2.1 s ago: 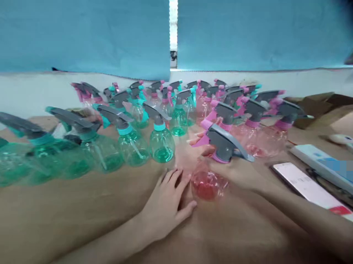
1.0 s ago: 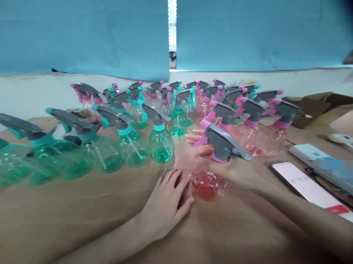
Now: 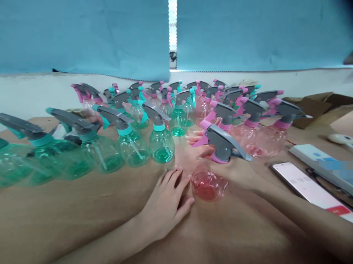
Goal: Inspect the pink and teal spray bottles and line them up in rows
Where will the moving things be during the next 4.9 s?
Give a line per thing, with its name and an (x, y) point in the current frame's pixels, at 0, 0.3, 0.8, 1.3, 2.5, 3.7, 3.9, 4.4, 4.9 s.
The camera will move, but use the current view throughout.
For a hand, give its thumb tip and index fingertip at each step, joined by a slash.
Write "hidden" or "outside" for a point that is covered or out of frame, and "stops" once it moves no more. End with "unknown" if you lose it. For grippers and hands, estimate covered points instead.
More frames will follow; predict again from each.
pink spray bottle with grey trigger head: (215, 169) (215, 169) (216, 169) (216, 170) (216, 169) (189, 138) stops
pink spray bottle with grey trigger head: (223, 126) (223, 126) (223, 126) (223, 126) (223, 126) (223, 126) (223, 126) (219, 135) (228, 147)
left hand: (191, 199)/(191, 178) (191, 199)/(192, 179) (191, 199)/(192, 179) (191, 199)/(191, 179) (190, 196)/(190, 177) (183, 188)/(184, 178) (183, 187)/(186, 176) (188, 189)/(194, 173) (204, 188)/(203, 165)
right hand: (204, 159)/(202, 161) (202, 159)/(202, 161) (206, 161)/(199, 160) (206, 161)/(196, 158) (218, 183)/(217, 159) (186, 145)/(196, 127) (222, 142)/(224, 136) (219, 139)/(228, 122) (218, 156)/(227, 139)

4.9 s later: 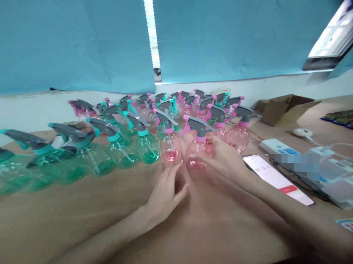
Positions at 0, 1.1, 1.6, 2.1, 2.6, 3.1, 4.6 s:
pink spray bottle with grey trigger head: (200, 146) (204, 173) (202, 171) (198, 168) (199, 168) (200, 167) (202, 165)
left hand: (185, 183)/(184, 163) (197, 207)/(193, 169) (172, 183)/(174, 167) (171, 184)/(175, 169) stops

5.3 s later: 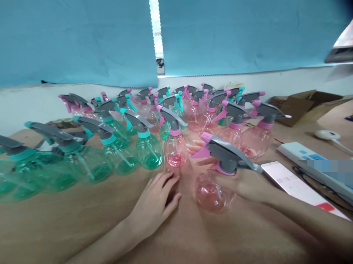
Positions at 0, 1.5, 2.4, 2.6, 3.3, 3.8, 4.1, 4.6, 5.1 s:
right hand: (208, 173)/(216, 177) (209, 171)/(213, 174) (211, 173)/(210, 176) (207, 172)/(207, 177) (205, 173)/(198, 166) (205, 170)/(199, 167) (206, 170)/(199, 165) (208, 170)/(207, 166) (212, 168)/(211, 169)

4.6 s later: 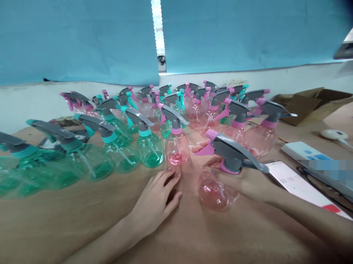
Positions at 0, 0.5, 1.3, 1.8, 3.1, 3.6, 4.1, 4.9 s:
right hand: (210, 169)/(208, 165) (214, 167)/(212, 168) (212, 169)/(204, 163) (214, 171)/(207, 162) (212, 171)/(211, 172) (214, 169)/(208, 168) unknown

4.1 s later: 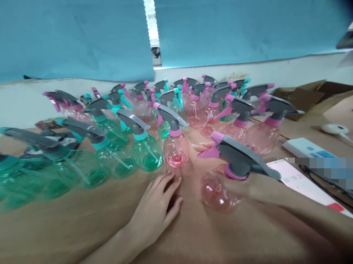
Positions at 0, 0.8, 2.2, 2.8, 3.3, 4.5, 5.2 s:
pink spray bottle with grey trigger head: (228, 181) (228, 180) (207, 133) stops
pink spray bottle with grey trigger head: (237, 131) (237, 131) (237, 131) (232, 130) (238, 147) (194, 197) hidden
left hand: (179, 198)/(183, 180) (178, 195)/(182, 179) (194, 203)/(204, 198) (213, 203)/(225, 197) (212, 200)/(221, 187) (204, 232)/(191, 185) (185, 221)/(183, 181)

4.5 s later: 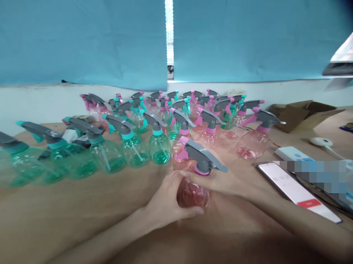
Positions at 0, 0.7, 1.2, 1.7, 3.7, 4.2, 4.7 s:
pink spray bottle with grey trigger head: (197, 180) hidden hidden (213, 169) (213, 169) hidden hidden
left hand: (203, 214)/(194, 176) (187, 208)/(187, 174) (186, 205)/(187, 176) (188, 203)/(189, 177) (191, 194)/(191, 175) stops

